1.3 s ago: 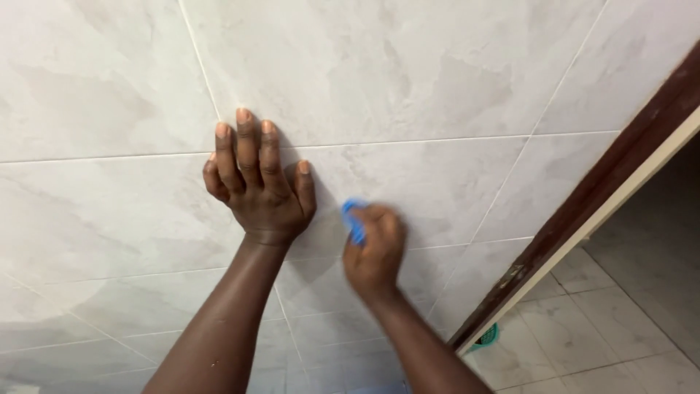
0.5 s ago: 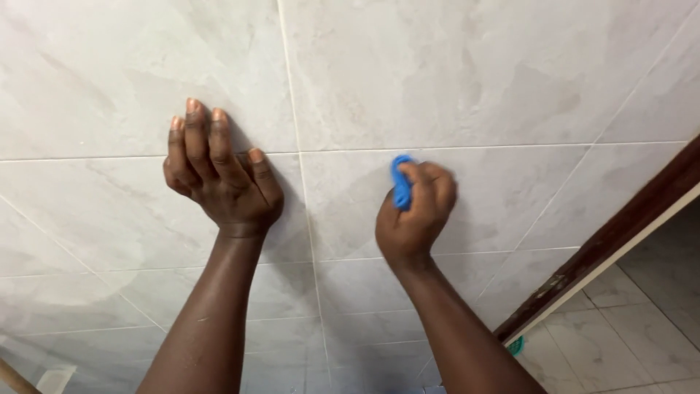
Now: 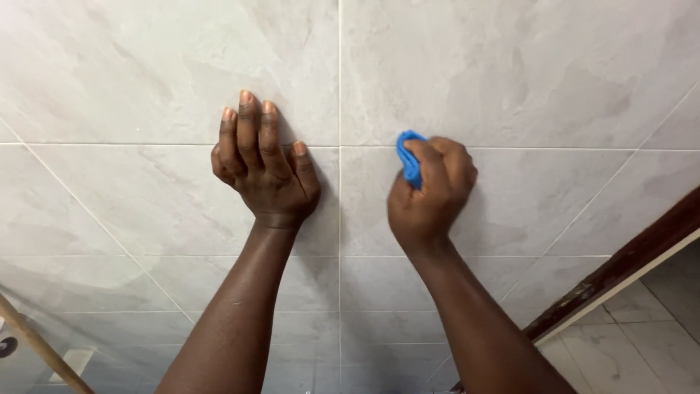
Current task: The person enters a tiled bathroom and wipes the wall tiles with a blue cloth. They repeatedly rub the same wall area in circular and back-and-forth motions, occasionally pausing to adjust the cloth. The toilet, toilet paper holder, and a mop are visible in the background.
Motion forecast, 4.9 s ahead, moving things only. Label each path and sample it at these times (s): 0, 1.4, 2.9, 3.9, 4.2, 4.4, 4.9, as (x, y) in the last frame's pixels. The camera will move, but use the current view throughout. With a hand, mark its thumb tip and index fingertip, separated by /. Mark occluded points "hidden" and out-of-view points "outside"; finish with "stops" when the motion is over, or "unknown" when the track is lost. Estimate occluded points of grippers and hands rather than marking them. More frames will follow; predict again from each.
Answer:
blue cloth: (409, 158) (336, 258) (378, 192) (525, 165) (488, 202) (539, 168) (523, 186)
left hand: (302, 141)/(271, 97) (304, 129)/(276, 91) (308, 139)/(275, 96) (412, 135)/(399, 86) (419, 128)/(404, 82) (417, 129)/(404, 85) (420, 139)/(403, 92)
right hand: (415, 156)/(400, 143) (352, 264)/(334, 254) (392, 203)/(370, 183) (522, 168)/(518, 148) (488, 209)/(487, 189) (530, 178)/(544, 151) (528, 198)/(526, 172)

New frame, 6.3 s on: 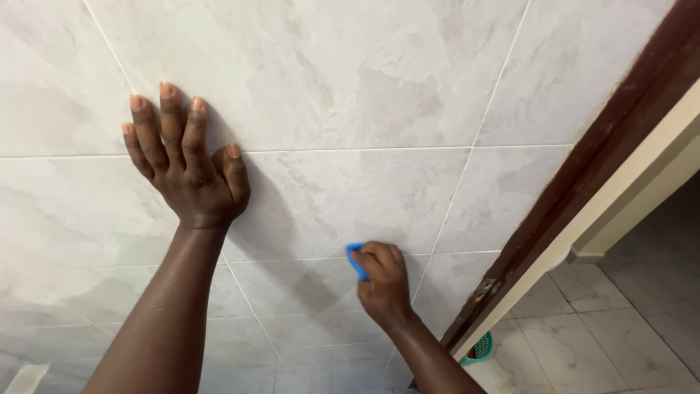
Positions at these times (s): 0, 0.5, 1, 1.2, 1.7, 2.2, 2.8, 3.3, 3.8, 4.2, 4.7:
blue cloth: (357, 260) (373, 253) (351, 243) (408, 210) (444, 194) (391, 203) (472, 197) (437, 257) (474, 257) (484, 250) (515, 217)
left hand: (231, 141)/(202, 97) (223, 136)/(193, 92) (268, 147)/(254, 104) (271, 145)/(257, 101) (270, 147)/(254, 105) (272, 150)/(255, 110) (274, 151)/(251, 106) (368, 159)/(352, 111) (380, 155)/(360, 111) stops
right hand: (362, 266)/(351, 254) (374, 256)/(370, 248) (357, 249)/(347, 235) (403, 218)/(406, 203) (437, 203)/(444, 186) (385, 209)/(385, 195) (467, 208)/(468, 188) (441, 260)/(430, 251) (473, 269)/(475, 250) (478, 258)/(483, 242) (508, 215)/(520, 207)

